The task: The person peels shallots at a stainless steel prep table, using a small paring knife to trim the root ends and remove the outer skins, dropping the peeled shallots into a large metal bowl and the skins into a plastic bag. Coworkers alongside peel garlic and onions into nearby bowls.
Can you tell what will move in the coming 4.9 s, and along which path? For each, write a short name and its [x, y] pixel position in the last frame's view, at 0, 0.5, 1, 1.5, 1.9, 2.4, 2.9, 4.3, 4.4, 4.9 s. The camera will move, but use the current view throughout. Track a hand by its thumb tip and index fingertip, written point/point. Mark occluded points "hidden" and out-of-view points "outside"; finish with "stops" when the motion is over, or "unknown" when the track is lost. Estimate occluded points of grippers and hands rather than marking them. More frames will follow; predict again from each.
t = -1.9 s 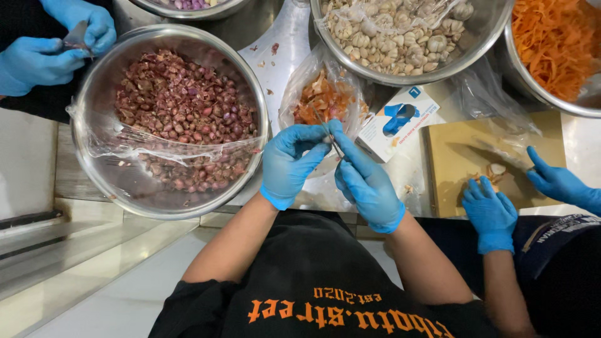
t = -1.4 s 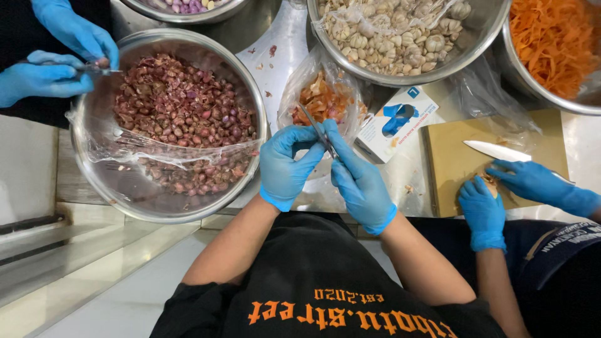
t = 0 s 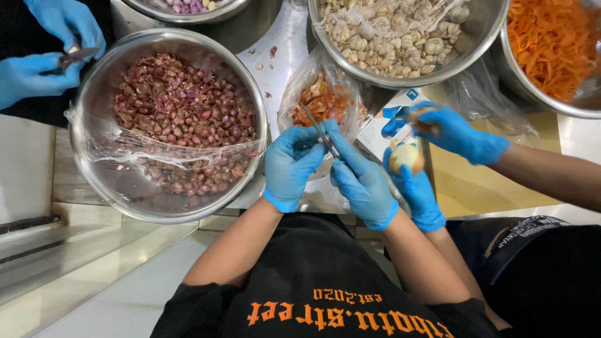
red-handled paring knife: [328, 144] [335, 149] [347, 151] [354, 129] [302, 129] [325, 126] [330, 127] [337, 150] [338, 148] [338, 156]
small shallot: [321, 140] [323, 138] [330, 131] [311, 121] [306, 126] [307, 128] hidden hidden hidden hidden
left hand: [322, 147]/[319, 135] [320, 145]/[323, 130] [329, 138]/[332, 118] [306, 125]/[312, 111] [301, 131]/[305, 118] [305, 130]/[306, 117] outside [255, 90]/[258, 92] [219, 105]/[203, 100] [211, 113]/[193, 104]
right hand: [334, 169]/[332, 130] [336, 163]/[330, 131] [352, 153]/[340, 129] [358, 134]/[352, 105] [320, 152]/[320, 107] [331, 136]/[326, 106] [332, 144]/[326, 134] [338, 146]/[328, 143] [334, 151]/[324, 149] [332, 162]/[323, 159]

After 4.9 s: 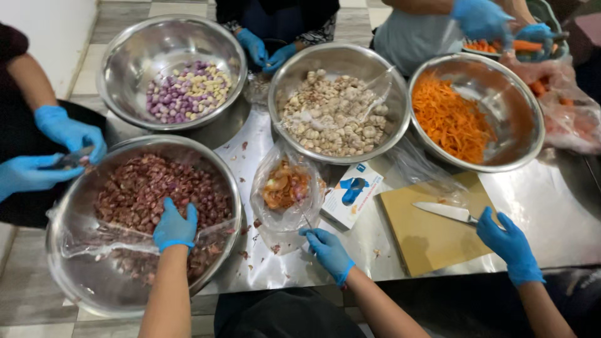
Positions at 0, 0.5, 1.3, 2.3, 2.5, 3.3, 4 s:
red-handled paring knife: [310, 226] [314, 193] [301, 192] [311, 187] [313, 192] [286, 191] [297, 197]
small shallot: hidden [261, 174] [305, 192] [291, 184] [285, 184] [292, 191] [286, 186]
left hand: [188, 200]/[171, 194] [259, 177]/[260, 169] [301, 198]/[305, 192] [290, 190]/[293, 176] [283, 190]/[286, 176] [283, 198]/[280, 186] [283, 191]/[282, 181]
right hand: [305, 232]/[296, 231] [322, 205]/[313, 186] [313, 208]/[310, 186] [316, 179]/[306, 187] [311, 180]/[307, 176] [298, 211]/[294, 177] [303, 203]/[295, 180]

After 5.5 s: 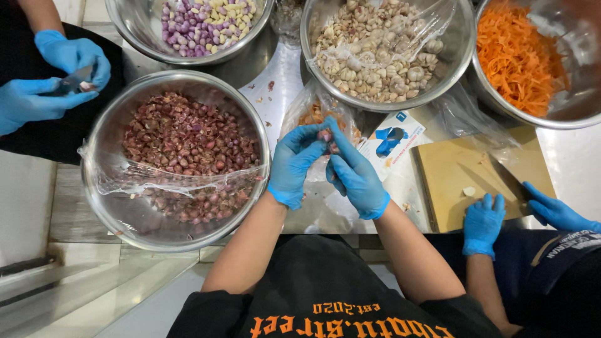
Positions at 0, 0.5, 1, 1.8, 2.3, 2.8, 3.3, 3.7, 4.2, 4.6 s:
red-handled paring knife: [332, 147] [339, 152] [324, 143] [339, 148] [322, 147] [307, 145] [326, 151] [343, 156] [343, 157] [358, 143]
small shallot: [325, 136] [324, 139] [326, 142] [328, 148] [311, 143] [296, 138] [314, 137] [328, 136] [329, 139] [321, 138]
left hand: [320, 141]/[321, 130] [317, 140]/[323, 131] [315, 140]/[323, 137] [324, 148]/[329, 138] [309, 150]/[307, 145] [291, 143]/[294, 130] [310, 145]/[312, 134] [324, 142]/[326, 127] [321, 141]/[329, 133] [315, 140]/[321, 130]
right hand: [335, 159]/[333, 126] [345, 149]/[332, 129] [338, 160]/[330, 125] [343, 149]/[336, 141] [324, 165]/[322, 131] [309, 157]/[304, 134] [325, 162]/[323, 137] [349, 152]/[334, 141] [349, 151]/[340, 158] [365, 138]/[353, 138]

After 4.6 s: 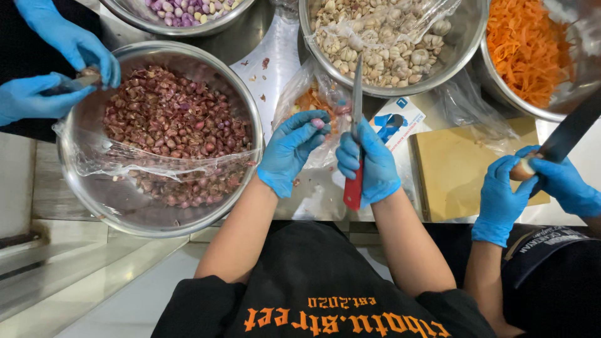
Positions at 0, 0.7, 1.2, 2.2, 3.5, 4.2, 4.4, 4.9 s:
red-handled paring knife: [356, 130] [329, 127] [322, 136] [317, 137] [340, 140] [335, 148] [319, 144] [331, 165]
left hand: [311, 125]/[318, 114] [299, 117]/[306, 105] [316, 130]/[320, 123] [313, 128]/[314, 118] [316, 135]/[317, 112] [309, 138]/[308, 124] [316, 144]/[316, 132] outside
right hand: [364, 125]/[351, 125] [334, 147]/[337, 107] [330, 153]/[329, 112] [327, 156]/[323, 116] [343, 138]/[331, 117] [333, 161]/[336, 122] [329, 160]/[325, 130] [330, 177]/[325, 151]

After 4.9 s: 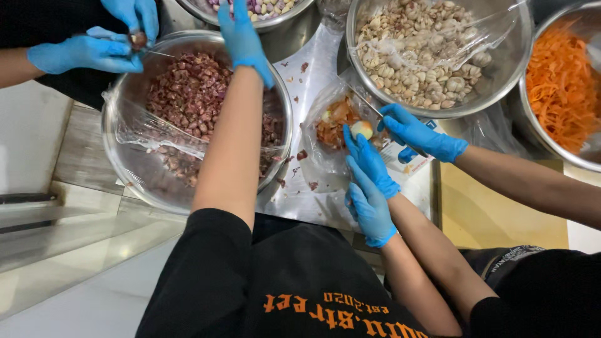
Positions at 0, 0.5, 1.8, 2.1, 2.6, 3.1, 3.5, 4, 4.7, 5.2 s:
red-handled paring knife: [351, 175] [346, 182] hidden hidden hidden hidden [354, 174] [341, 163] [337, 162] [370, 145]
small shallot: hidden hidden hidden hidden hidden hidden [316, 160] [334, 163] [338, 167] [365, 150]
left hand: outside [259, 124]/[249, 123] unknown
right hand: [349, 185]/[348, 160] [350, 192]/[342, 176] [331, 184]/[328, 165] [329, 187]/[328, 165] [334, 185]/[334, 161] [345, 183]/[346, 157] [357, 186]/[353, 157] [350, 183]/[346, 155] [345, 176]/[349, 157] [372, 154]/[367, 153]

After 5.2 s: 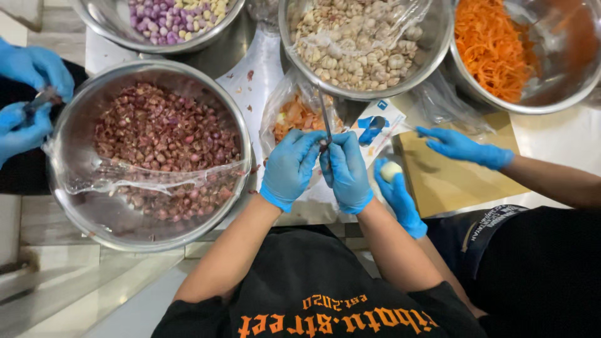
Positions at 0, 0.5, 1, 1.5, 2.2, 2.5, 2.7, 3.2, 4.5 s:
red-handled paring knife: [329, 136] [330, 135] [329, 132] [308, 143] [317, 147] [308, 141] [313, 149] [321, 154] [323, 165]
small shallot: [323, 143] [317, 138] [304, 131] [303, 136] [305, 134] [304, 139] [304, 140] [297, 136] [304, 141]
left hand: [318, 145]/[322, 134] [317, 145]/[317, 129] [305, 141]/[306, 120] [303, 146]/[304, 130] [304, 142]/[303, 119] [307, 150]/[303, 123] [305, 148]/[301, 126] [296, 140]/[299, 126] [299, 146]/[305, 130]
right hand: [333, 145]/[328, 144] [336, 137]/[332, 143] [332, 144]/[333, 108] [321, 162]/[313, 127] [323, 159]/[315, 126] [318, 161]/[315, 127] [318, 162]/[312, 131] [327, 152]/[311, 136] [322, 161]/[313, 131]

